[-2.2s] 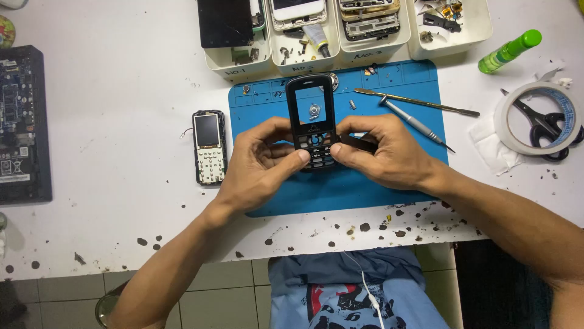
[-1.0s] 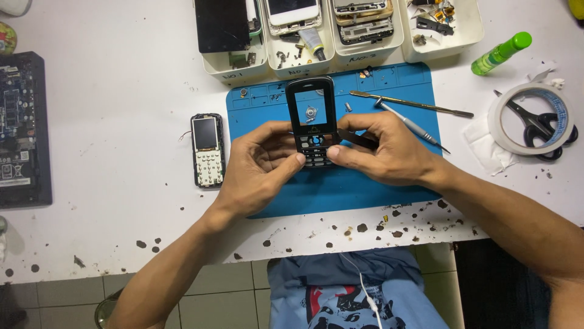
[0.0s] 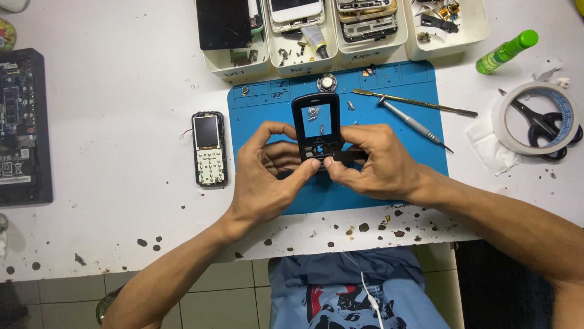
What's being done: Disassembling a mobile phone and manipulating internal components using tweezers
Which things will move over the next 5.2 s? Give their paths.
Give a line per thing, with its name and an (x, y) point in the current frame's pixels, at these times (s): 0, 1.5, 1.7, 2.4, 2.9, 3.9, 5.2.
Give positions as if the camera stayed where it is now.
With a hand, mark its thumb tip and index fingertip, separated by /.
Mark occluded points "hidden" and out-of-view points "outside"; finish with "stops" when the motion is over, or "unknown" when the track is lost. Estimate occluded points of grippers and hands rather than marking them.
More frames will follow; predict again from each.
black phone front casing: (318, 133) (310, 122) (307, 125) (298, 148) stops
black tweezers: (351, 156) (362, 135) (355, 136) (324, 150) (334, 146) (363, 139) (408, 131)
small white phone component: hidden hidden hidden hidden hidden (330, 141) (317, 136)
left hand: (314, 162)/(301, 135) (291, 134)/(297, 112) (274, 125)/(281, 100) (264, 161)/(271, 159) (269, 146)/(283, 144) (326, 150)/(331, 136) (315, 143)/(316, 131)
right hand: (325, 155)/(329, 159) (330, 133)/(324, 138) (327, 136)/(319, 140) (322, 156)/(319, 155) (322, 148)/(324, 147) (337, 138)/(335, 138) (354, 149)/(362, 132)

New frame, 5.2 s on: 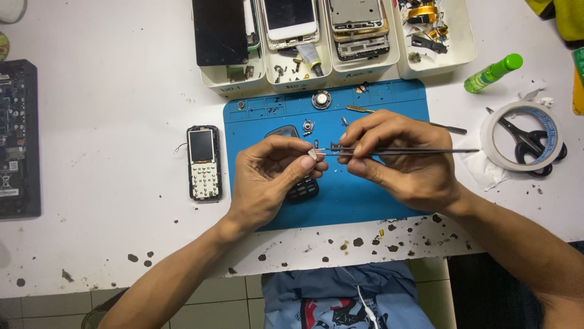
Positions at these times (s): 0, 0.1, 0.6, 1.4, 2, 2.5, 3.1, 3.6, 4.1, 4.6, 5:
black tweezers: (401, 152) (402, 159) (395, 165) (395, 167) (393, 172) (391, 171) (393, 169) (391, 167) (393, 165) (395, 163) (396, 160)
right hand: (349, 168)/(357, 152) (345, 169)/(357, 158) (339, 169)/(346, 161) (339, 172)/(344, 161) (334, 170)/(341, 162) (337, 168)/(339, 161) (335, 168)/(335, 151) (333, 172)/(334, 146) (335, 168)/(335, 148) stops

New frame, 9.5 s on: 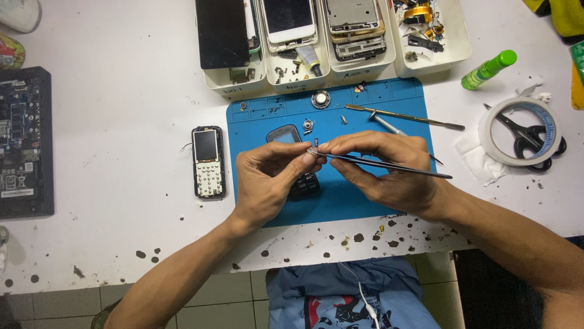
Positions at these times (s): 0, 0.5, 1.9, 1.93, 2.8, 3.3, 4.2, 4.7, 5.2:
black tweezers: (385, 165) (390, 161) (400, 159) (400, 159) (410, 142) (423, 127) (403, 165) (396, 176) (395, 180)
small white phone component: (312, 151) (315, 153) (314, 159) (314, 159) (314, 151) (322, 170) (341, 177) stops
left hand: (312, 159)/(313, 148) (315, 160)/(315, 150) (315, 166)/(316, 155) (315, 167)/(316, 155) (312, 157)/(312, 134) (317, 166)/(328, 168) (320, 182)/(329, 180) (338, 197)/(333, 181) (338, 198)/(336, 180)
right hand: (331, 165)/(333, 149) (336, 163)/(335, 151) (342, 172)/(343, 158) (342, 172)/(343, 158) (356, 151)/(355, 133) (362, 144)/(363, 127) (363, 179)/(359, 168) (357, 182)/(357, 173) (357, 184)/(356, 177)

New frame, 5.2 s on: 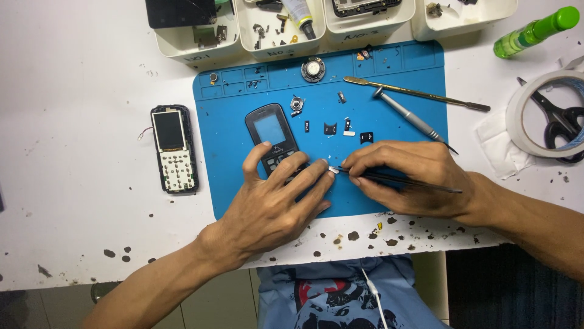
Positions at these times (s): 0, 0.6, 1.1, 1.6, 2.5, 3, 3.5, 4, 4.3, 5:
black tweezers: (400, 181) (400, 187) (400, 193) (399, 193) (401, 169) (406, 177) (406, 178) (417, 149) (419, 154) (420, 141)
left hand: (330, 197)/(328, 176) (329, 197)/(330, 176) (330, 197)/(331, 177) (330, 198)/(331, 178) (331, 196)/(330, 177) (330, 197)/(329, 177) (329, 196)/(330, 176) (328, 194)/(332, 178) (325, 190)/(324, 172) (314, 170)/(333, 163)
right hand: (353, 183)/(352, 174) (354, 187)/(353, 179) (358, 193)/(353, 182) (360, 194)/(353, 184) (351, 172)/(354, 163) (358, 177)/(364, 169) (359, 178)/(364, 172) (366, 160)/(366, 147) (364, 166)/(368, 150) (367, 160)/(368, 149)

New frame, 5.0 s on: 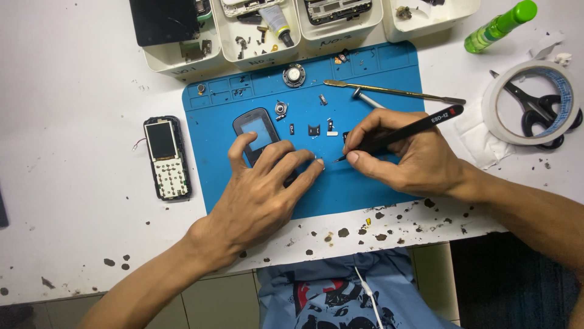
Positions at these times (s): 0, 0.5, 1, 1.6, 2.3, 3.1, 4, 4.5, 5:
black tweezers: (398, 136) (412, 119) (419, 98) (387, 129) (378, 150) (380, 176) (377, 142) (375, 125) (377, 155)
left hand: (301, 170)/(318, 162) (303, 169)/(317, 171) (330, 166)/(332, 161) (320, 175)/(326, 162) (327, 192)/(327, 166) (327, 200)/(328, 164) (327, 201)/(329, 163) (329, 202)/(329, 164) (331, 206)/(328, 165)
right hand: (349, 157)/(350, 147) (358, 138)/(363, 121) (368, 123)/(381, 100) (346, 156)/(347, 141) (343, 160)/(343, 154) (347, 174)/(343, 169) (356, 184)/(343, 175) (340, 152)/(342, 141) (345, 163)/(344, 159)

